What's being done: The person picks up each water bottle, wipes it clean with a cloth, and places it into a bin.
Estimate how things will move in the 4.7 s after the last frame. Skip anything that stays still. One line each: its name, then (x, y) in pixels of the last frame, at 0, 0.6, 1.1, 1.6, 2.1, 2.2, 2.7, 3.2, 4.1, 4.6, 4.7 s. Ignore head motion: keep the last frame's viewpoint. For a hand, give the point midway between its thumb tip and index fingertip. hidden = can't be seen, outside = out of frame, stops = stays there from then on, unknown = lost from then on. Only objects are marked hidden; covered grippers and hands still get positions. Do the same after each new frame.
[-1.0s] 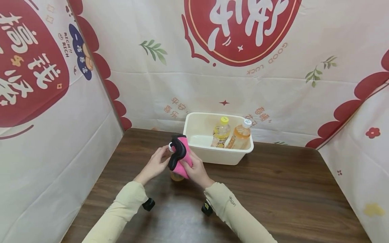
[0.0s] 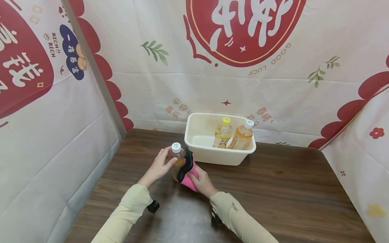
pink cloth with black trim: (189, 171) (189, 174) (184, 161) (189, 180) (183, 160) (182, 160) (189, 181) (192, 182) (184, 161) (190, 183) (190, 184)
right hand: (193, 168) (194, 171) (191, 160) (193, 178) (191, 161) (190, 159) (193, 179) (196, 180) (192, 161) (194, 182) (193, 184)

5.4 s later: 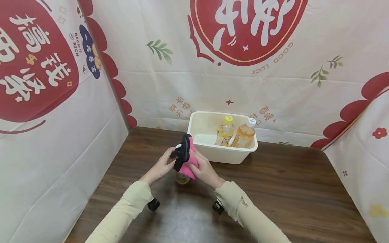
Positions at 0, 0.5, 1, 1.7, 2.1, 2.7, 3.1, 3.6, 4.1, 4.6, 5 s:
pink cloth with black trim: (187, 157) (193, 179) (192, 169) (191, 173) (193, 182) (196, 167) (188, 161) (190, 166) (192, 183) (189, 162) (191, 178)
right hand: (193, 155) (196, 179) (197, 167) (196, 173) (196, 181) (202, 165) (194, 159) (196, 166) (196, 184) (196, 162) (196, 179)

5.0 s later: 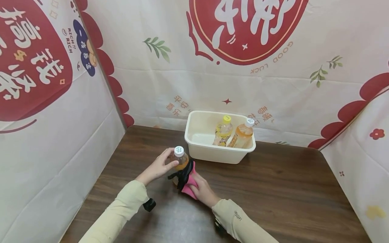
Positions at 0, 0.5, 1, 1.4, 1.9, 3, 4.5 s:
pink cloth with black trim: (188, 179) (190, 171) (188, 167) (190, 183) (198, 176) (191, 179) (192, 183)
right hand: (193, 179) (196, 169) (194, 167) (195, 186) (202, 174) (196, 179) (196, 183)

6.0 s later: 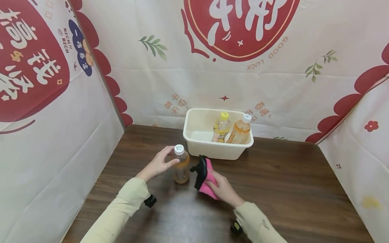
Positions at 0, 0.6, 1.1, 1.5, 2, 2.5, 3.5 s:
white-capped plastic bottle with orange label: (181, 165) (181, 165) (181, 165) (182, 165) (181, 165) (182, 160) (200, 123)
pink cloth with black trim: (206, 177) (250, 203) (251, 199) (256, 200) stops
left hand: (185, 155) (185, 155) (186, 154) (187, 154) (186, 154) (184, 144) (206, 110)
right hand: (210, 175) (251, 200) (252, 197) (261, 178) (252, 145) stops

